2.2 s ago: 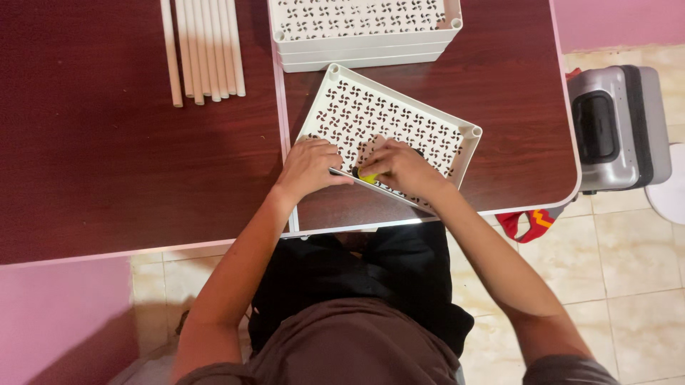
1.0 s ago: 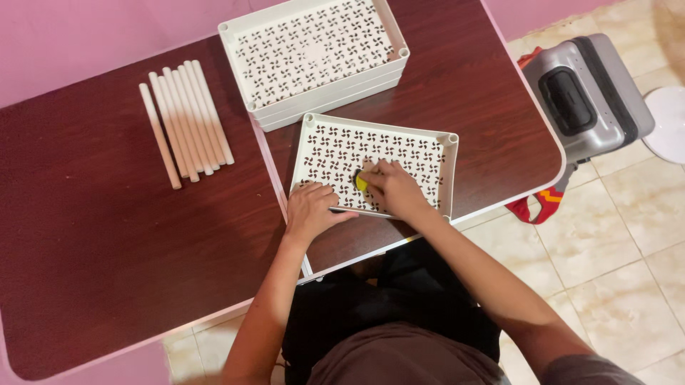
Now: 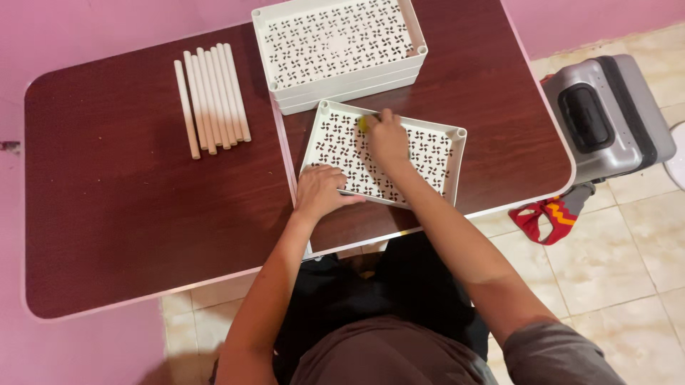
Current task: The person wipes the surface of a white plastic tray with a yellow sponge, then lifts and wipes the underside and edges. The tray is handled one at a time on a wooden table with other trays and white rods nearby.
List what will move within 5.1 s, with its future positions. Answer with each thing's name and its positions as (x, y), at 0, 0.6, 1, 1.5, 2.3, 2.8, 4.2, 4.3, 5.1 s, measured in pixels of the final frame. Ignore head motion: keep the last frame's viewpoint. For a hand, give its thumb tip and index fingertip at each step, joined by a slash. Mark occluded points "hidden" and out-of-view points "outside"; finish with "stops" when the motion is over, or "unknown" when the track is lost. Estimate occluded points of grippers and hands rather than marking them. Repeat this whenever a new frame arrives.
yellow sponge with dark backing: (366, 124) (386, 158) (384, 151) (387, 145) (386, 166) (394, 141) (398, 196) (389, 195) (394, 161)
right hand: (375, 132)/(368, 120) (394, 163)/(386, 150) (393, 159)/(385, 145) (394, 153)/(386, 140) (393, 174)/(383, 159) (400, 148)/(392, 134) (404, 200)/(388, 196) (394, 200)/(379, 194) (400, 168)/(389, 153)

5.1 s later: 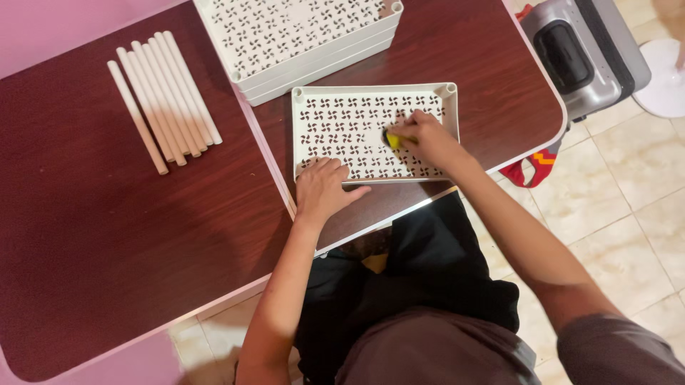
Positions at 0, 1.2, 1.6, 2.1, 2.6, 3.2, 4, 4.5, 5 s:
yellow sponge with dark backing: (395, 139) (370, 120) (372, 105) (411, 100) (371, 112) (378, 142) (396, 124) (409, 171) (398, 178)
right hand: (402, 145)/(389, 132) (377, 124)/(371, 110) (376, 111)/(372, 95) (413, 110)/(414, 93) (379, 121)/(373, 104) (388, 151)/(379, 134) (403, 127)/(395, 114) (419, 178)/(400, 168) (409, 186)/(389, 179)

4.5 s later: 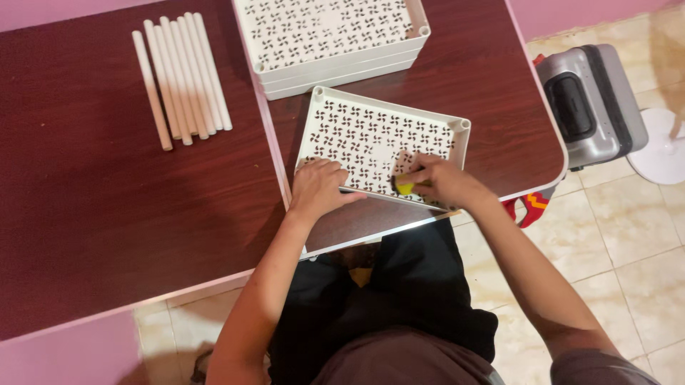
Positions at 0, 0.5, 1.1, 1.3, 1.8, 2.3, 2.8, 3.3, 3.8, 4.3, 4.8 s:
white perforated plastic tray: (381, 150) (382, 151) (382, 161) stops
yellow sponge with dark backing: (405, 186) (392, 191) (409, 137) (380, 138) (412, 117) (420, 117) (416, 115) (427, 122) (407, 128) (391, 133) (383, 148)
left hand: (363, 199)/(338, 185) (362, 202)/(337, 186) (379, 211)/(362, 207) (368, 147)/(367, 129) (363, 138)/(360, 134) (363, 140)/(359, 127) (375, 158)/(371, 113) stops
right hand: (413, 194)/(396, 182) (402, 201)/(384, 190) (412, 145)/(410, 126) (383, 149)/(380, 133) (417, 125)/(421, 112) (422, 123)/(426, 116) (420, 130)/(423, 126) (428, 139)/(435, 128) (413, 139)/(412, 122) (398, 143)/(392, 128) (392, 157)/(386, 142)

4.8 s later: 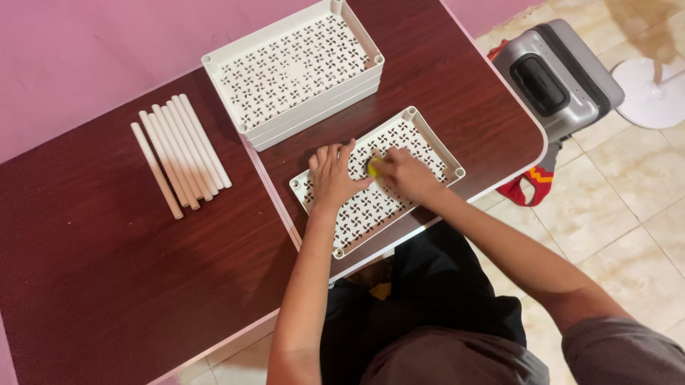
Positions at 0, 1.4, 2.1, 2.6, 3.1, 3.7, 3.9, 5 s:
white perforated plastic tray: (376, 181) (378, 180) (380, 180) (380, 180) (380, 184) (382, 182) (377, 176) (397, 185)
yellow sponge with dark backing: (375, 168) (399, 129) (385, 160) (387, 149) (388, 151) (429, 163) (446, 153) (390, 126)
left hand: (370, 181)/(353, 140) (374, 181)/(353, 141) (374, 181)/(355, 139) (374, 182)/(356, 141) (373, 184)/(357, 142) (343, 159)/(349, 151) (336, 157)/(338, 151) (343, 144)/(336, 119)
right hand: (384, 174)/(376, 162) (405, 135)/(401, 126) (399, 164)/(382, 154) (398, 153)/(381, 147) (396, 157)/(381, 144) (422, 156)/(421, 135) (441, 141)/(439, 123) (396, 132)/(396, 122)

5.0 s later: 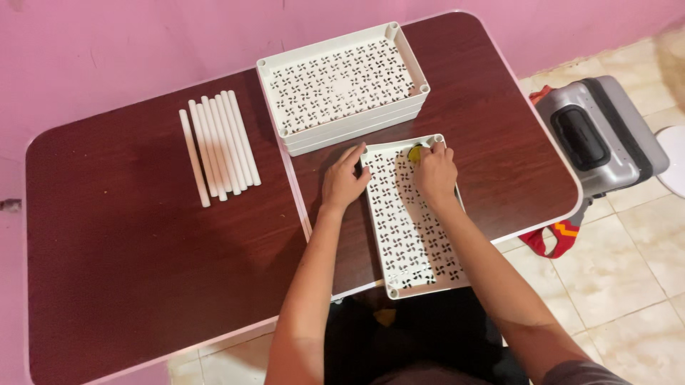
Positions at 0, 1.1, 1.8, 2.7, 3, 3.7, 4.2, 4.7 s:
white perforated plastic tray: (415, 216) (414, 216) (409, 219) (412, 219) (411, 219) (412, 222) (409, 223) (408, 195)
yellow sponge with dark backing: (415, 155) (368, 166) (369, 179) (381, 169) (414, 153) (422, 162) (405, 200) (448, 205)
left hand: (367, 168)/(364, 143) (365, 169)/(359, 142) (360, 161)/(359, 145) (360, 163)/(361, 146) (360, 162)/(361, 145) (361, 162)/(361, 147) (361, 161)/(353, 143) (369, 231)/(362, 193)
right hand: (421, 162)/(422, 151) (373, 178)/(368, 165) (377, 189)/(370, 172) (397, 176)/(395, 168) (418, 160)/(421, 156) (431, 170)/(433, 166) (408, 211)/(406, 195) (452, 192)/(449, 178)

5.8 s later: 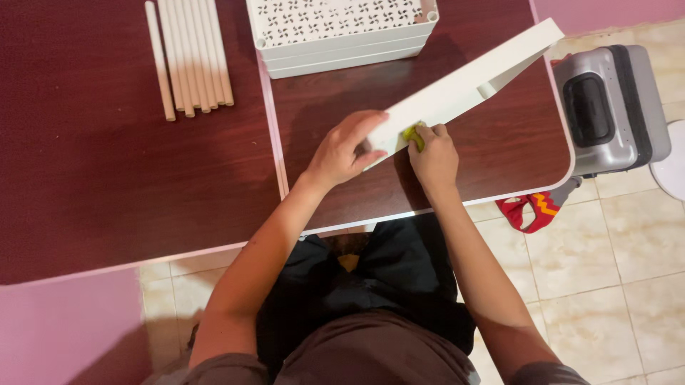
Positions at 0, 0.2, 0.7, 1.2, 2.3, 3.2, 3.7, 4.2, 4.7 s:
white perforated plastic tray: (460, 96) (457, 88) (448, 88) (450, 87) (439, 95) (447, 101) (446, 92) (451, 94) (447, 90)
yellow sponge with dark backing: (413, 135) (378, 143) (406, 127) (392, 139) (374, 151) (379, 153) (378, 143) (378, 141) (366, 144)
left hand: (388, 155)/(386, 115) (377, 126)/(371, 99) (371, 110)/(368, 82) (386, 108)/(378, 97) (381, 101)/(365, 94) (384, 109)/(365, 101) (386, 109)/(367, 102) stops
right hand: (412, 140)/(417, 127) (374, 155)/(377, 139) (408, 138)/(410, 128) (389, 146)/(391, 129) (369, 149)/(365, 134) (385, 158)/(378, 143) (388, 153)/(379, 137) (382, 152)/(378, 141) (368, 151)/(366, 143)

